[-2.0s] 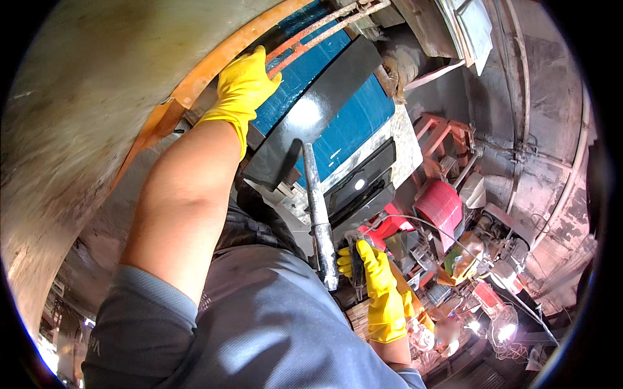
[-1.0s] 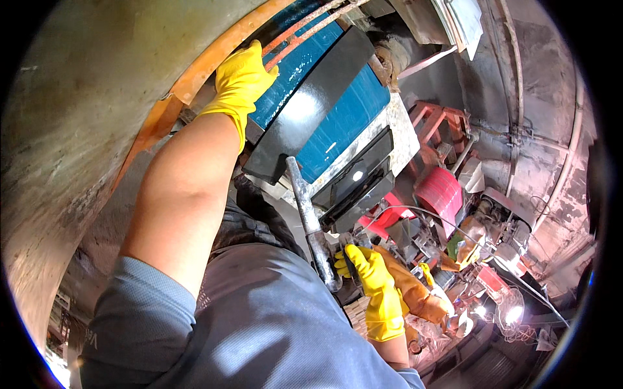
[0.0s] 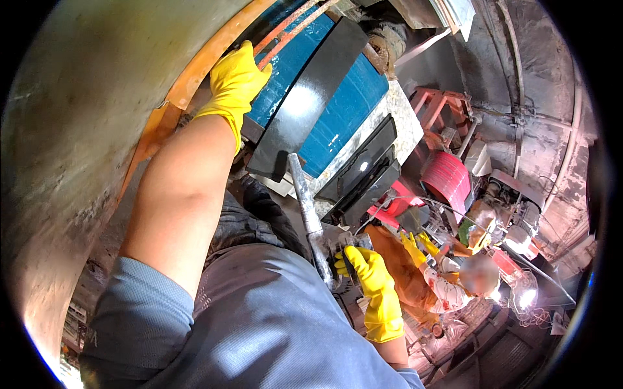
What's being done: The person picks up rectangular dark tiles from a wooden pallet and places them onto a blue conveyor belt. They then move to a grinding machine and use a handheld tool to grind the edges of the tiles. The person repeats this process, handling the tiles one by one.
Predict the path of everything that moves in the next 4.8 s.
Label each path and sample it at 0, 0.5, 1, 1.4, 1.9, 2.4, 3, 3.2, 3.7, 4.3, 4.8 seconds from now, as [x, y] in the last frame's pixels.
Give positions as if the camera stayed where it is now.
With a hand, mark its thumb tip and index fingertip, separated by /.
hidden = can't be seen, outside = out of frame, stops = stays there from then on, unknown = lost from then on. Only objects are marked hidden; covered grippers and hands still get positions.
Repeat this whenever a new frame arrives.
handheld electric blower with long nozzle: [327, 253] [330, 248] [330, 243] [330, 242] [323, 246] [309, 250] [311, 247] [314, 244] [319, 240] stops
left hand: [268, 67]/[246, 43] [257, 68]/[234, 45] [243, 74]/[218, 50] [238, 79]/[212, 52] [263, 69]/[239, 45] [288, 65]/[267, 52] [280, 68]/[259, 51] [268, 73]/[247, 55] [233, 105]/[209, 82] [225, 122]/[200, 99] [225, 122]/[198, 100]
right hand: [348, 250]/[340, 256] [353, 245]/[344, 252] [362, 237]/[346, 247] [366, 233]/[348, 244] [349, 242]/[339, 251] [333, 249]/[321, 257] [339, 247]/[324, 254] [345, 242]/[327, 251] [358, 232]/[337, 245] [363, 226]/[342, 242] [364, 228]/[344, 243]

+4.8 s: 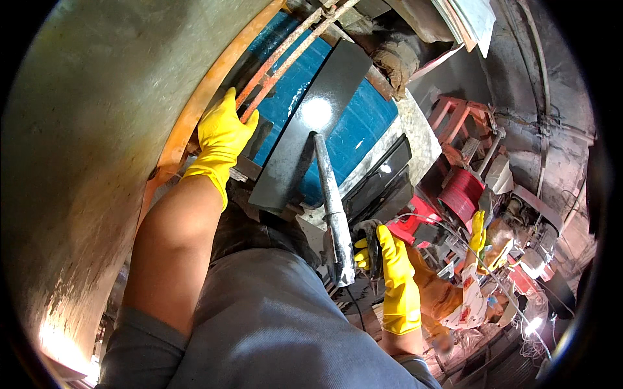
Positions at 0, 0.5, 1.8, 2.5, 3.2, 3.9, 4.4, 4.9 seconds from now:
handheld electric blower with long nozzle: [343, 237] [341, 237] [345, 229] [342, 231] [493, 17] outside stops
long dark rectangular tile: [311, 123] [311, 123] [311, 123] [311, 123] [311, 123] [311, 123] [307, 127] [293, 152]
left hand: [254, 112]/[230, 90] [254, 111]/[231, 88] [253, 115]/[230, 91] [252, 116]/[228, 92] [249, 122]/[226, 98] [250, 119]/[227, 95] [256, 113]/[233, 89] [273, 138]/[260, 146]
right hand: [385, 226]/[363, 242] [383, 225]/[360, 241] [393, 219]/[362, 235] [388, 220]/[359, 239] [528, 65]/[514, 37] [351, 92]/[352, 93] [279, 196]/[275, 196] [267, 227]/[262, 234]

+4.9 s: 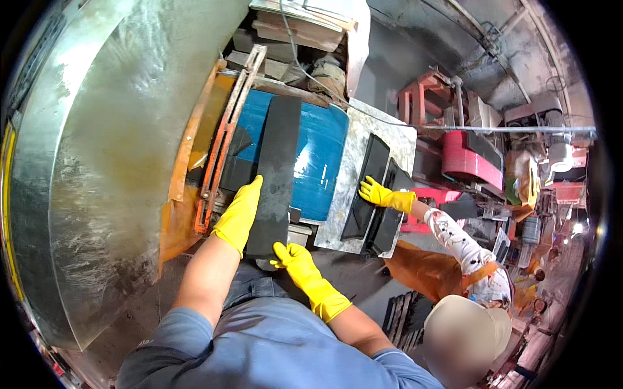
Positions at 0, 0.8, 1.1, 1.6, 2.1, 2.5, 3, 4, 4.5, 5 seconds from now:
long dark rectangular tile: [275, 177] [225, 206] [221, 208] [262, 206] [259, 208] [216, 217] [193, 235] [215, 235] [231, 226] [234, 232]
silver vernier caliper: hidden [16, 215] [16, 215] [16, 215] [16, 215] [16, 215] [27, 207] [294, 218] [292, 219] [268, 211]
left hand: [258, 175]/[253, 191] [206, 228]/[230, 253] [199, 231]/[204, 235] [236, 260]/[232, 252] [242, 286]/[231, 226] [209, 291]/[191, 247] [196, 303]/[178, 267] [216, 280]/[212, 248] [232, 275]/[225, 244] [238, 283]/[226, 247]
right hand: [276, 245]/[275, 255] [289, 218]/[282, 214] [238, 221]/[217, 223] [276, 188]/[243, 186] [269, 191]/[231, 189] [249, 151]/[250, 122] [25, 170]/[18, 171] [291, 235]/[298, 221] [302, 235]/[295, 230] [283, 226]/[279, 204]

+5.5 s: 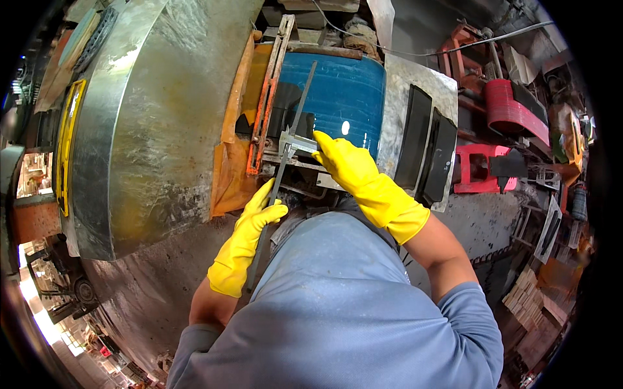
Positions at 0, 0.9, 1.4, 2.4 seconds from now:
long dark rectangular tile: [281, 170] [280, 176] [278, 164] [265, 166]
silver vernier caliper: [304, 145] [303, 151] [305, 138] [302, 116]
left hand: [283, 210]/[275, 183] [282, 213]/[276, 188] [277, 207]/[271, 182] [251, 187]/[266, 216]
right hand: [319, 157]/[318, 135] [314, 162]/[313, 141] [316, 148]/[318, 130] [319, 130]/[318, 108]

